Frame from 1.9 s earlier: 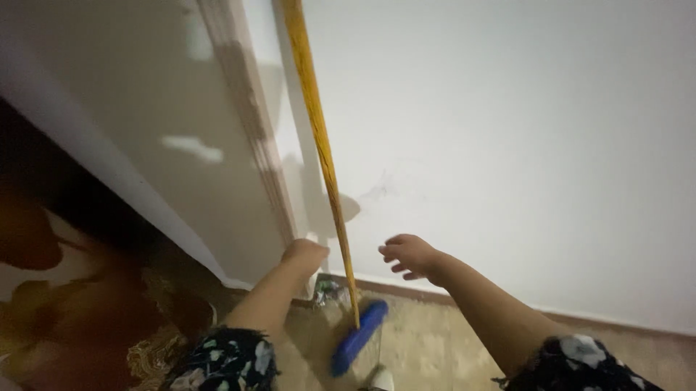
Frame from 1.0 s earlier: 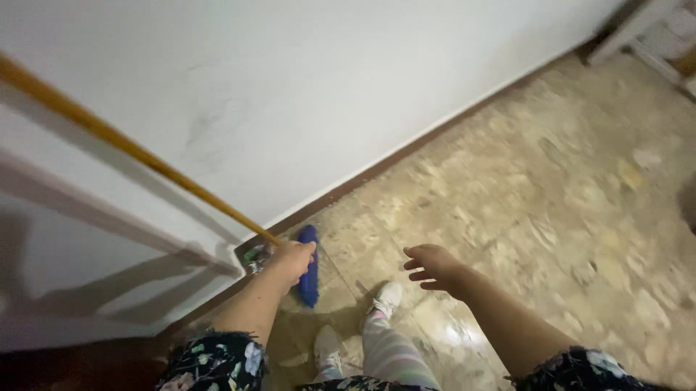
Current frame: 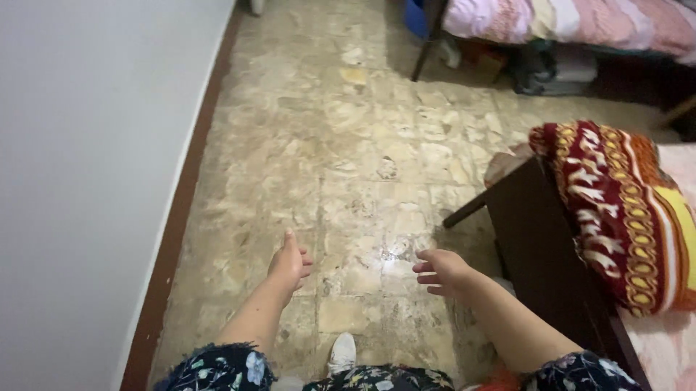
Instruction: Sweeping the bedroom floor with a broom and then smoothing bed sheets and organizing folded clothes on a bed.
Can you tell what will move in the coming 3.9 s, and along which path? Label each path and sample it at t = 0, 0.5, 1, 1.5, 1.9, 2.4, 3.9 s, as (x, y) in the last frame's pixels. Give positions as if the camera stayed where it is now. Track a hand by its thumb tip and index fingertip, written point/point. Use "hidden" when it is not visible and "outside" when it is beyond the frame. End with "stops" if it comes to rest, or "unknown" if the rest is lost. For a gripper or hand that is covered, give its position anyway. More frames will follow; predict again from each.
left hand: (291, 233)/(307, 252) (353, 216)/(355, 241) (410, 239)/(396, 262) (464, 305)/(441, 324) (442, 257)/(424, 279) (452, 203)/(439, 227) (395, 137)/(387, 156)
right hand: (419, 253)/(416, 259) (457, 302)/(454, 309) outside outside outside (535, 354)/(527, 360) (473, 191)/(443, 201)

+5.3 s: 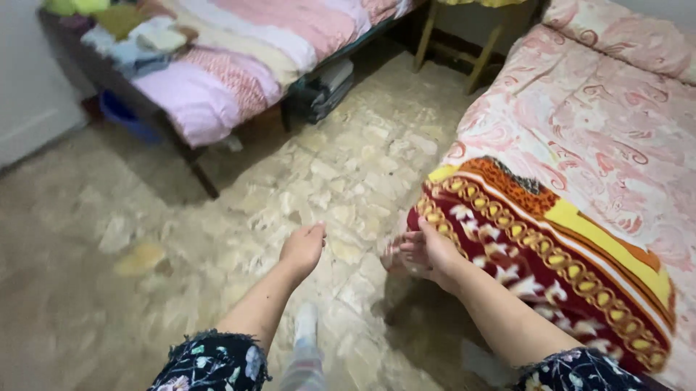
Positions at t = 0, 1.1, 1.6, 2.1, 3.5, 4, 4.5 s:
pink paisley bed sheet: (598, 141) (598, 141) (598, 141) (598, 141) (598, 141) (597, 153) (582, 152)
left hand: (321, 223)/(323, 240) (391, 41)/(388, 57) (417, 18)/(412, 33) outside/(437, 9) (542, 35)/(530, 41) (529, 60)/(525, 62) (525, 63)/(521, 64)
right hand: (422, 221)/(405, 238) (461, 75)/(446, 89) (474, 48)/(461, 56) (492, 28)/(479, 34) (536, 55)/(525, 62) (525, 74)/(511, 72) (514, 71)/(511, 72)

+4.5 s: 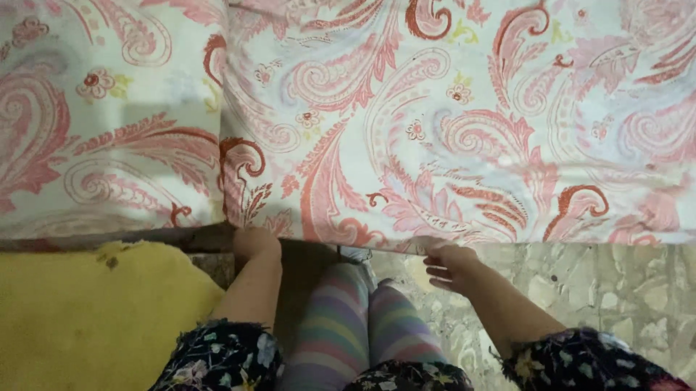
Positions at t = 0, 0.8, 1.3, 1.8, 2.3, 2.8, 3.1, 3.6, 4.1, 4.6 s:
pink paisley bed sheet: (500, 54) (518, 54) (500, 5) (500, 5) (500, 5) (500, 5) (500, 5) outside outside outside
left hand: (252, 228)/(250, 233) (287, 211)/(286, 222) (441, 177)/(437, 201) (674, 224)/(652, 237) (680, 199)/(658, 212) outside outside outside outside outside
right hand: (429, 246)/(427, 252) (461, 261)/(453, 264) (663, 284)/(632, 282) outside outside outside outside outside outside outside

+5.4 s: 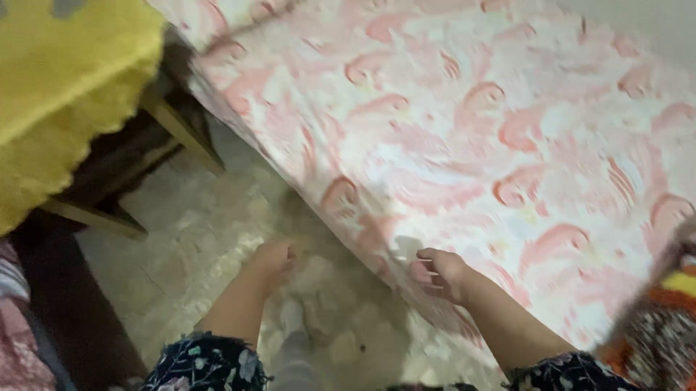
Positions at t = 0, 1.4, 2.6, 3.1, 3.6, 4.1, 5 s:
pink paisley bed sheet: (489, 125) (397, 52) (352, 105) (374, 119) (431, 90) stops
left hand: (291, 242)/(295, 246) (223, 73)/(221, 87) (228, 96)/(217, 98) (239, 93)/(260, 85) (257, 83)/(260, 87) (297, 47)/(306, 48) (352, 97)/(367, 92)
right hand: (423, 252)/(417, 260) (284, 117)/(292, 121) (246, 114)/(251, 114) (264, 132)/(294, 113) (298, 129)/(316, 144) (352, 103)/(367, 122) (420, 176)/(430, 187)

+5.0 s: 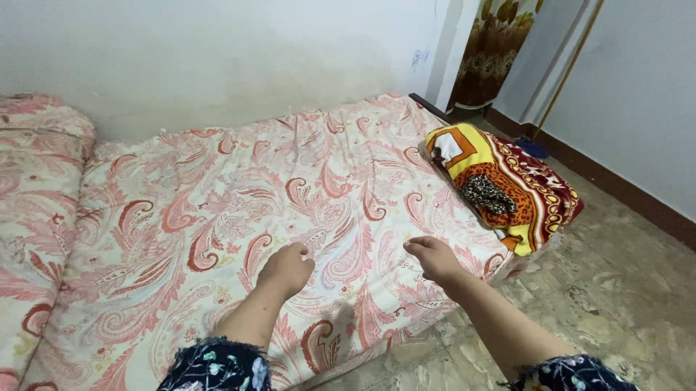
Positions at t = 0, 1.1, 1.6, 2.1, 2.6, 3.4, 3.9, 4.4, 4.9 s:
left hand: (309, 263)/(302, 251) (415, 263)/(415, 263) (547, 321)/(546, 323) outside outside outside outside outside unknown
right hand: (407, 245)/(407, 247) (485, 302)/(479, 306) outside outside outside outside outside outside unknown

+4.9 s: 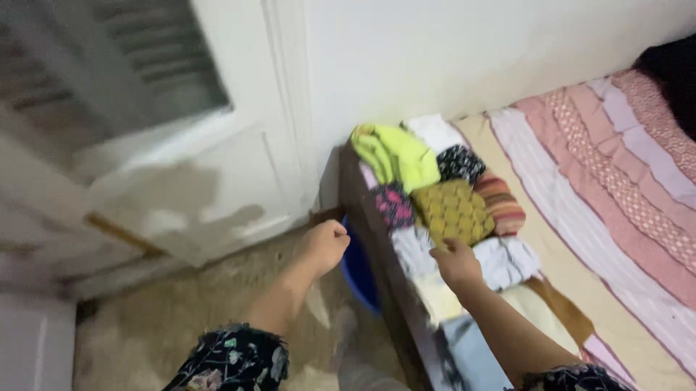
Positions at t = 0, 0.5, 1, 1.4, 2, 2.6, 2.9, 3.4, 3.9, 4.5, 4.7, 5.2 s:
left hand: (346, 236)/(342, 234) (367, 147)/(353, 144) (384, 139)/(350, 143) (375, 147)/(376, 144) (370, 150)/(362, 139) (381, 156)/(414, 156) (379, 161)/(407, 159) (378, 149)/(405, 149) (399, 143)/(406, 134) (404, 142)/(406, 139) (391, 161)/(390, 160) (375, 206)/(373, 206)
right hand: (432, 252)/(446, 242) (417, 186)/(434, 174) (391, 168)/(413, 147) (394, 159)/(397, 159) (383, 173)/(399, 157) (389, 163)/(431, 158) (385, 162)/(425, 158) (412, 171)/(438, 183) (449, 201)/(444, 220) (484, 243)/(464, 256) (480, 278)/(459, 282) outside/(455, 372)

